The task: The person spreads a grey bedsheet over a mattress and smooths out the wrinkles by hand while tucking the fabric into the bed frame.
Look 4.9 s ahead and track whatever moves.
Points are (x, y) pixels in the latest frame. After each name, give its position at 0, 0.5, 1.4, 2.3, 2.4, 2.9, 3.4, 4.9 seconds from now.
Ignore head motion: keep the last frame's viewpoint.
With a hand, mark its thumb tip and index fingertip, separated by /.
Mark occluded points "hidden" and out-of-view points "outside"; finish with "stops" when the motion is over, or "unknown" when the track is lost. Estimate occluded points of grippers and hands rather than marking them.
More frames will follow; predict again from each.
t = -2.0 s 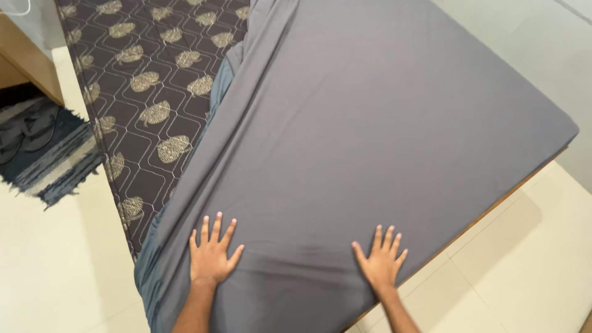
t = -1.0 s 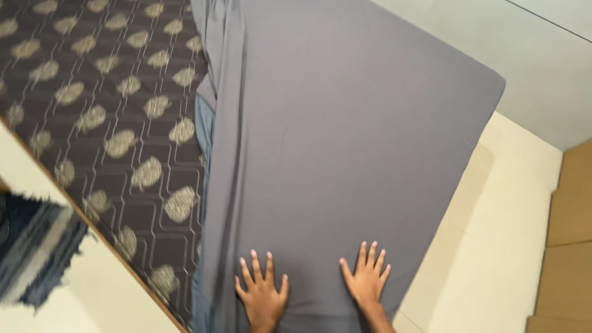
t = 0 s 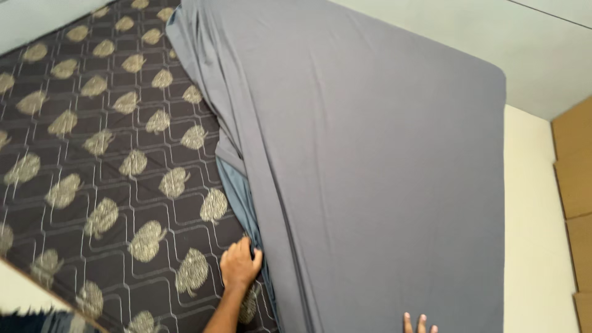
grey fitted bedsheet: (361, 162) (338, 174) (246, 151) (116, 146) (122, 143) (149, 138) (128, 147) (84, 107)
left hand: (256, 250)/(247, 244) (240, 257)/(234, 253) (96, 199)/(107, 196) (6, 247)/outside (32, 263)/(45, 238) (42, 202)/(74, 207) outside outside
right hand: (381, 313)/(397, 290) outside/(400, 314) (131, 312)/(135, 304) outside/(3, 224) outside/(13, 207) (74, 238)/(79, 229) (21, 238)/(45, 226) (38, 300)/(54, 261)

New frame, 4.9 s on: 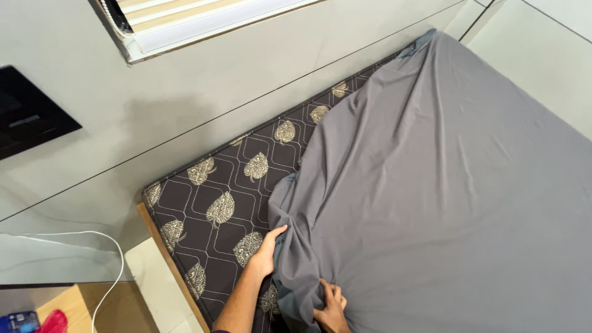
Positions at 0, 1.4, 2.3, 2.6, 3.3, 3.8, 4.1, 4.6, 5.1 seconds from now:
grey fitted bedsheet: (444, 194) (445, 198) (395, 184) (337, 171) (259, 175) (236, 167) (230, 172) (208, 171) (201, 178)
left hand: (286, 229)/(296, 239) (326, 248)/(326, 256) (228, 231)/(226, 222) (119, 226)/(126, 215) (104, 213)/(87, 207) (85, 221)/(76, 227) (89, 222)/(84, 227) (73, 205)/(84, 216) (66, 205)/(67, 207)
right hand: (309, 310)/(320, 279) (343, 263)/(331, 257) (281, 259)/(295, 246) (216, 285)/(225, 256) (152, 179)/(156, 156) (104, 201)/(101, 186) (77, 202)/(76, 189) (72, 203)/(78, 191) (101, 172)/(103, 171)

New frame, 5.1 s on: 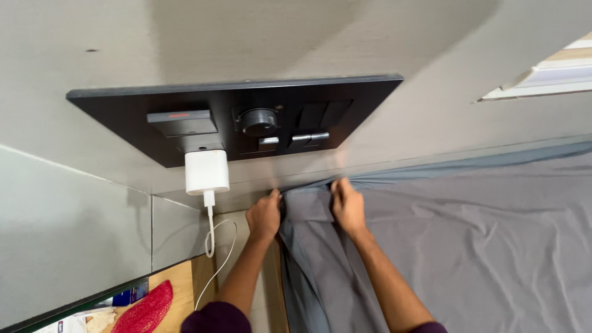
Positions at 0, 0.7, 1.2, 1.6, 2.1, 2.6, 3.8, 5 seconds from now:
grey fitted bedsheet: (472, 254) (467, 239) (493, 243) (558, 253) (574, 237) outside outside outside
left hand: (281, 198)/(278, 198) (282, 181)/(284, 186) (277, 188)/(276, 185) (362, 213)/(367, 190) (390, 223)/(393, 195) (386, 226)/(393, 196) outside/(461, 312) (424, 327)/(435, 294)
right hand: (338, 186)/(339, 184) (294, 179)/(312, 172) (296, 225)/(315, 185) (420, 220)/(428, 208) (419, 179)/(441, 165) (492, 322)/(526, 319) outside outside

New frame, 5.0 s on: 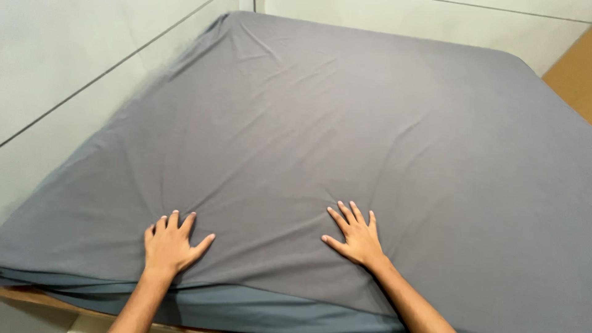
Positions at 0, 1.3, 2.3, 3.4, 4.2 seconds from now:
grey fitted bedsheet: (314, 153) (325, 161) (349, 166) (366, 154) (384, 153)
left hand: (211, 238)/(192, 214) (208, 223)/(192, 198) (315, 325)/(308, 320) (350, 270)/(341, 235) (345, 264)/(338, 230)
right hand: (322, 239)/(329, 208) (328, 286)/(342, 245) (439, 325)/(447, 311) (517, 277)/(526, 284) (539, 256)/(560, 261)

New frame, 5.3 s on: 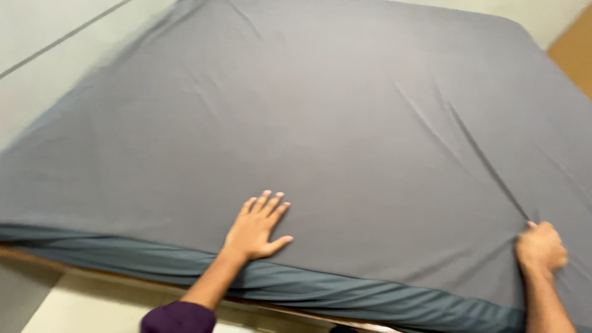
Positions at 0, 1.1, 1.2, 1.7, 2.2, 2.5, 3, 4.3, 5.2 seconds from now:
grey fitted bedsheet: (310, 130) (258, 138) (254, 139) (257, 145) (264, 145) (263, 144) (270, 150) (267, 149) (261, 161)
left hand: (289, 236)/(284, 201) (101, 208)/(80, 192) (86, 215)/(61, 198) (132, 282)/(122, 286) (213, 306)/(214, 300) (213, 322)/(216, 314) (215, 325)/(223, 307) outside/(231, 311) (236, 325)/(238, 307)
right hand: (529, 221)/(536, 232) (306, 211)/(317, 188) (307, 213)/(319, 190) (286, 279)/(293, 271) (276, 317)/(268, 303) (288, 330)/(284, 318) (288, 322)/(288, 312) (266, 331)/(276, 306) outside/(266, 314)

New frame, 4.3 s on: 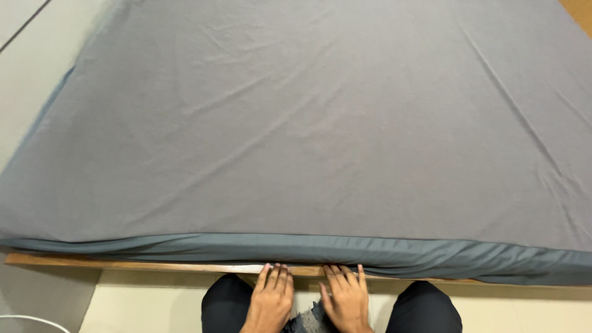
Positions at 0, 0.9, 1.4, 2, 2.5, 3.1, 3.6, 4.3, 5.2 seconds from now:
grey fitted bedsheet: (305, 111) (302, 124) (307, 141) (321, 147) (335, 145) (344, 146) (350, 147) (346, 126) (267, 65)
left hand: (288, 289)/(286, 270) (295, 282)/(294, 266) (327, 288)/(324, 267) (347, 284)/(350, 267) (365, 292)/(366, 268) (360, 279)/(361, 275) (374, 285)/(381, 268) (334, 207)/(328, 173) (156, 181)/(135, 152)
right hand: (321, 286)/(328, 263) (316, 305)/(322, 271) (345, 297)/(359, 265) (369, 289)/(374, 271) (372, 292)/(390, 266) (389, 288)/(399, 270) (383, 297)/(397, 266) (376, 211)/(391, 182) (280, 153)/(290, 119)

